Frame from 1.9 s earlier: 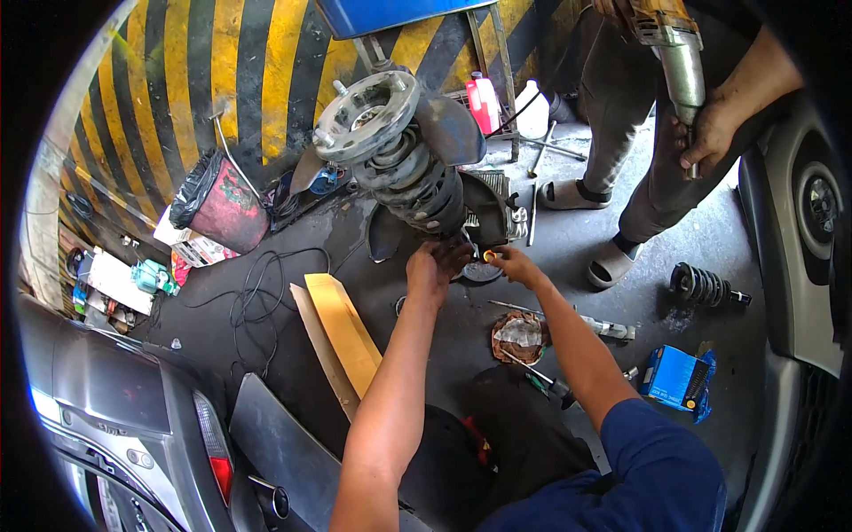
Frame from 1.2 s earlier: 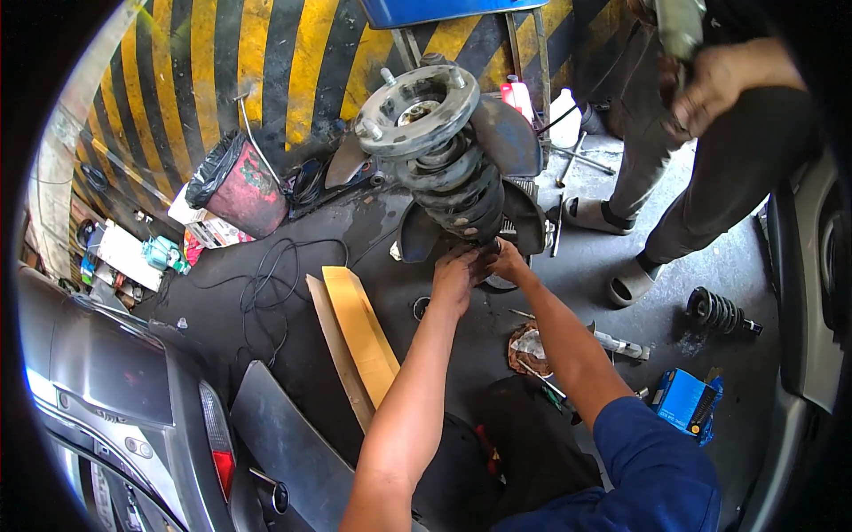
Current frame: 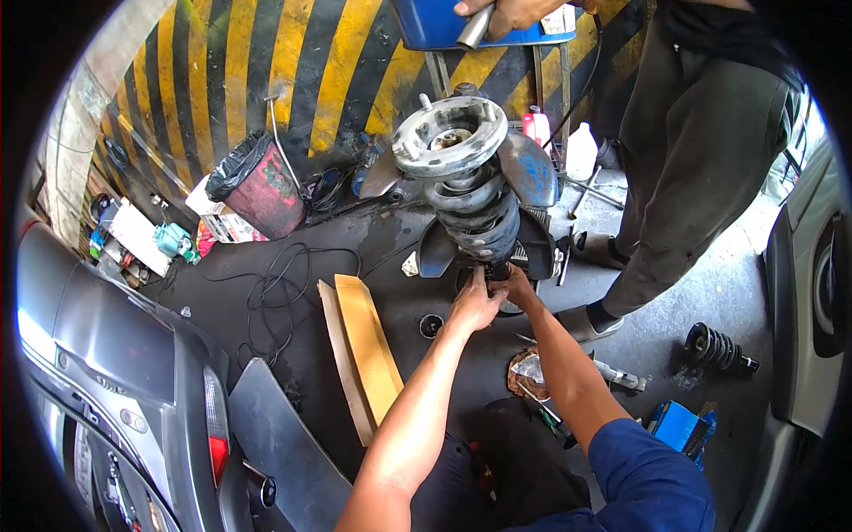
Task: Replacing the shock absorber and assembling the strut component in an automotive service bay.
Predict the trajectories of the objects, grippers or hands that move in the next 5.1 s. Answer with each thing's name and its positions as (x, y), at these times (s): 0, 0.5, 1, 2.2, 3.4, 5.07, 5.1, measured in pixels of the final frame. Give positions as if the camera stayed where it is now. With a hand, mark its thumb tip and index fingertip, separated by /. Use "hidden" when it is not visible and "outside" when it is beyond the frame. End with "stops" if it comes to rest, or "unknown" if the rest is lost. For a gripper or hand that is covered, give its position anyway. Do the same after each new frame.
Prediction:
strut assembly with coil spring and top mount: (467, 189) (470, 189) (469, 191) (479, 185) (477, 190) (426, 196) (439, 197)
left hand: (507, 289)/(480, 266) (500, 277)/(504, 264) (497, 277)/(501, 267) (502, 280)/(503, 264) (506, 280)/(502, 259) (470, 289)/(469, 268) (466, 287)/(458, 260)
right hand: (491, 284)/(492, 269) (497, 277)/(494, 264) (495, 279)/(495, 266) (495, 282)/(498, 258) (495, 280)/(494, 261) (473, 282)/(471, 284) (474, 282)/(471, 283)

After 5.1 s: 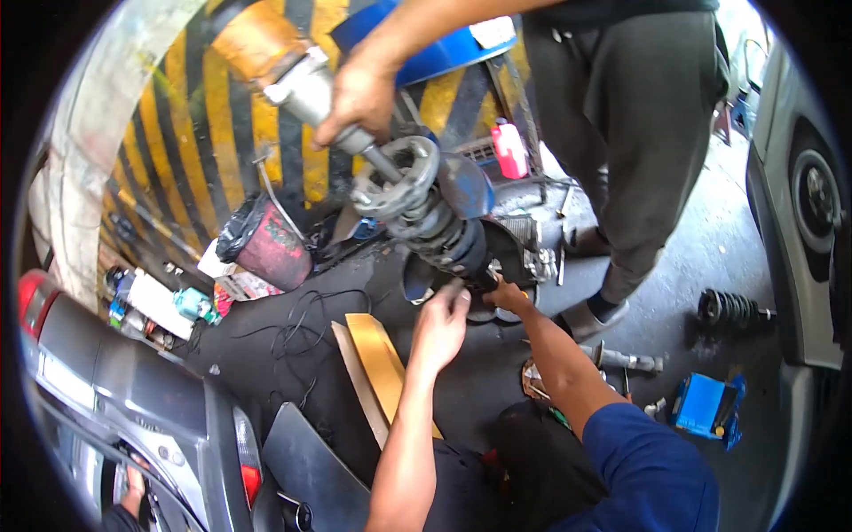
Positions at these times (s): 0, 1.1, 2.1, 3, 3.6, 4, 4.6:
strut assembly with coil spring and top mount: (429, 222) (430, 214) (450, 204) (447, 202) stops
left hand: (449, 300)/(439, 277) (473, 305)/(476, 305) (447, 262)/(471, 261) (451, 258)/(475, 260) (442, 261)/(466, 268) stops
right hand: (477, 296)/(475, 297) (486, 295)/(491, 289) (489, 290)/(491, 284) (489, 290)/(491, 272) (482, 292)/(481, 283) (483, 292)/(486, 272) (483, 293)/(489, 270)

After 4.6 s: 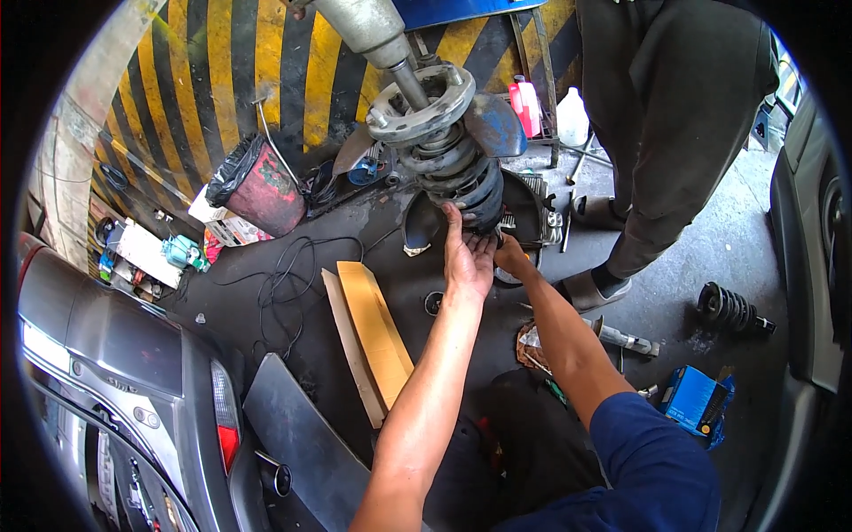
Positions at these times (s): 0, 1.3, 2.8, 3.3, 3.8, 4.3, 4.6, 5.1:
strut assembly with coil spring and top mount: (447, 157) (450, 158) (460, 152) (464, 150) (464, 161) (453, 162) (461, 157) (462, 159)

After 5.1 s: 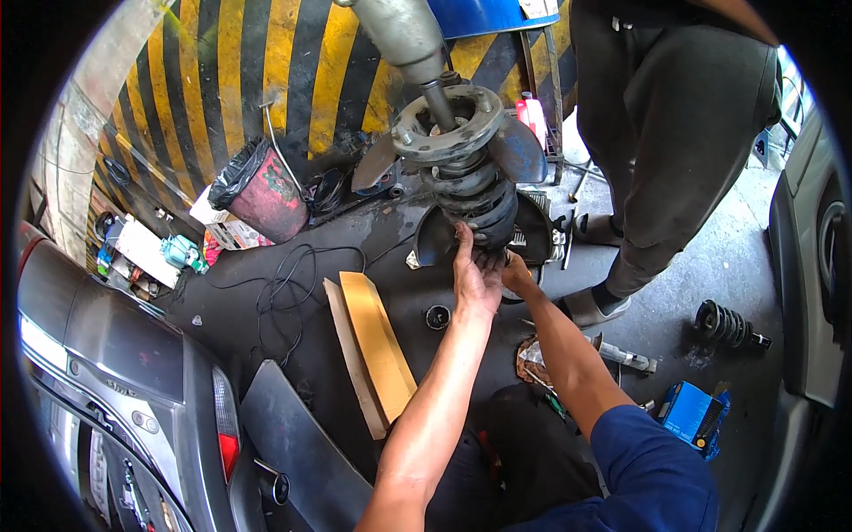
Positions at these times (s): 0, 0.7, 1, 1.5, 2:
left hand: (457, 227)/(481, 227) (457, 228)/(479, 228) (457, 228)/(480, 228) (453, 231)/(475, 237) (438, 201)/(444, 213)

